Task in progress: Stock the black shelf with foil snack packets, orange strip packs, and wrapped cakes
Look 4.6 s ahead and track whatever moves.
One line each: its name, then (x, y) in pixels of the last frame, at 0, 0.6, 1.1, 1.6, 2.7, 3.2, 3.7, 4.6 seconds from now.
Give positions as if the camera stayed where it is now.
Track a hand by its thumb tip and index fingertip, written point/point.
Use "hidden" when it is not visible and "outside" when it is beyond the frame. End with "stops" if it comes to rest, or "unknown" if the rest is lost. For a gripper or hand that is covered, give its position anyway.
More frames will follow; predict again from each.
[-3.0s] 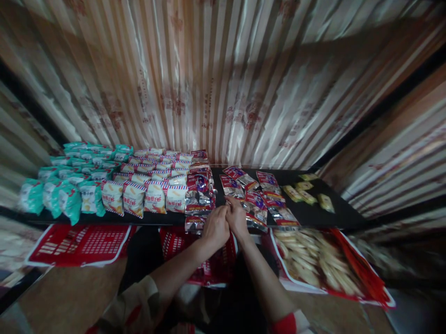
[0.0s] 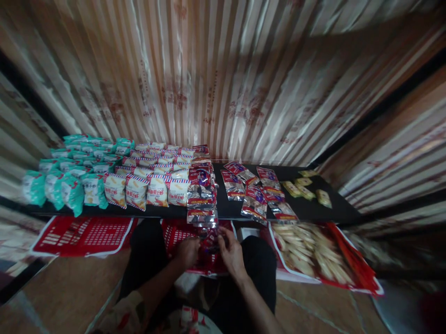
red and purple foil snack packet: (208, 244) (224, 243) (230, 228) (223, 219) (213, 159) (205, 160) (202, 159) (200, 158)
left hand: (198, 245)/(201, 249) (212, 239)/(214, 244) (216, 227)/(217, 233) (214, 211)/(218, 211) (212, 170)/(206, 160) unknown
right hand: (221, 236)/(218, 230) (244, 239)/(244, 232) (237, 238)/(236, 236) (232, 220)/(234, 214) (218, 156)/(222, 151) (211, 155)/(210, 152) (208, 154)/(205, 152) (205, 155)/(204, 152)

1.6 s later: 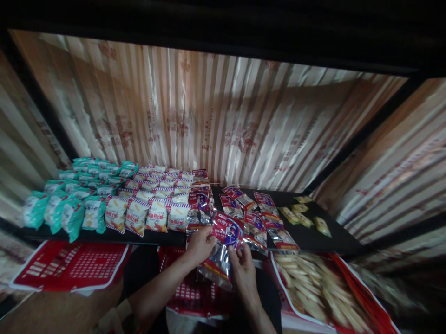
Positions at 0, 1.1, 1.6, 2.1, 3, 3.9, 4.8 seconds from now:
red and purple foil snack packet: (222, 247) (211, 184) (204, 185) (201, 183) (199, 182) (201, 187) (201, 187)
left hand: (213, 238)/(217, 238) (211, 196)/(205, 185) unknown
right hand: (231, 248)/(232, 242) (217, 181)/(220, 177) (210, 179)/(208, 177) (207, 179)/(204, 176) (204, 179)/(203, 177) (220, 194)/(215, 191) (232, 268)/(227, 260)

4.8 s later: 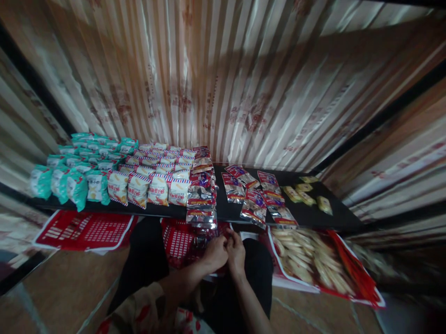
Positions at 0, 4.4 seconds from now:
red and purple foil snack packet: (202, 242) (218, 253)
left hand: (225, 246)/(229, 248) (209, 265)/(207, 257)
right hand: (230, 238)/(226, 231) (218, 254)/(222, 255)

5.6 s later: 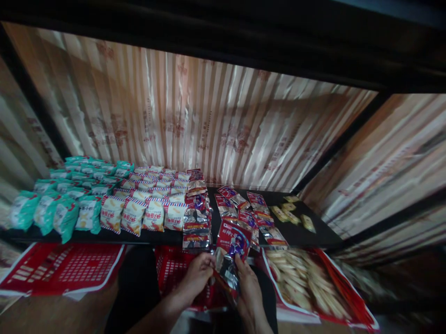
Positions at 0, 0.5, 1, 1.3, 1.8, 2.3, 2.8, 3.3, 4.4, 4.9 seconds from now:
red and purple foil snack packet: (229, 254) (217, 238) (211, 213) (208, 195) (203, 186) (199, 183) stops
left hand: (215, 267)/(216, 262) (210, 240)/(205, 240) (206, 220)/(201, 215) (207, 214)/(207, 202) (208, 201)/(205, 190) (205, 193)/(204, 186) (202, 191)/(202, 185) (201, 193)/(204, 189) (200, 190)/(199, 187) (199, 193)/(198, 187)
right hand: (234, 255)/(232, 255) (225, 239)/(226, 239) unknown

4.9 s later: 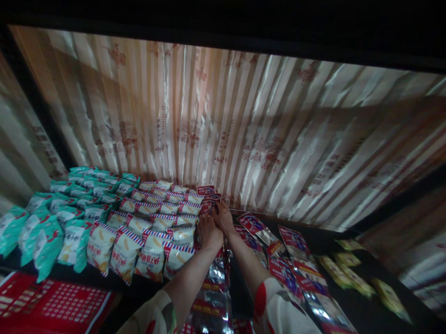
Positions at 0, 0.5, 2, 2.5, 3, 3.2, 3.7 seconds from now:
left hand: (212, 227)/(211, 217) (214, 227)/(211, 217) (217, 230)/(211, 217) (217, 231)/(211, 217) (217, 230)/(211, 216) (217, 230)/(213, 216) (224, 241)/(221, 224)
right hand: (215, 208)/(212, 203) (215, 208)/(213, 201) (218, 195)/(216, 197) (221, 197)/(220, 202) (225, 198)/(222, 200) (227, 200)/(225, 201) (232, 212)/(228, 214)

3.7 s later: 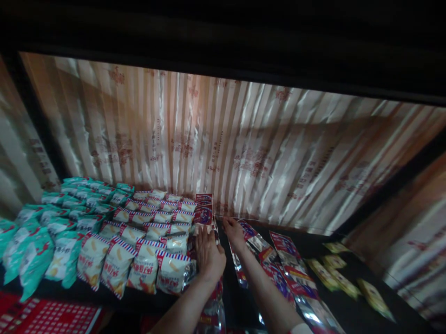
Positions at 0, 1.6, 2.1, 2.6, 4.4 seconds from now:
red and purple foil snack packet: (277, 283) (277, 283) (271, 293) hidden outside
left hand: (216, 246)/(213, 230) outside outside outside outside
right hand: (223, 218)/(220, 220) outside outside/(293, 331) unknown

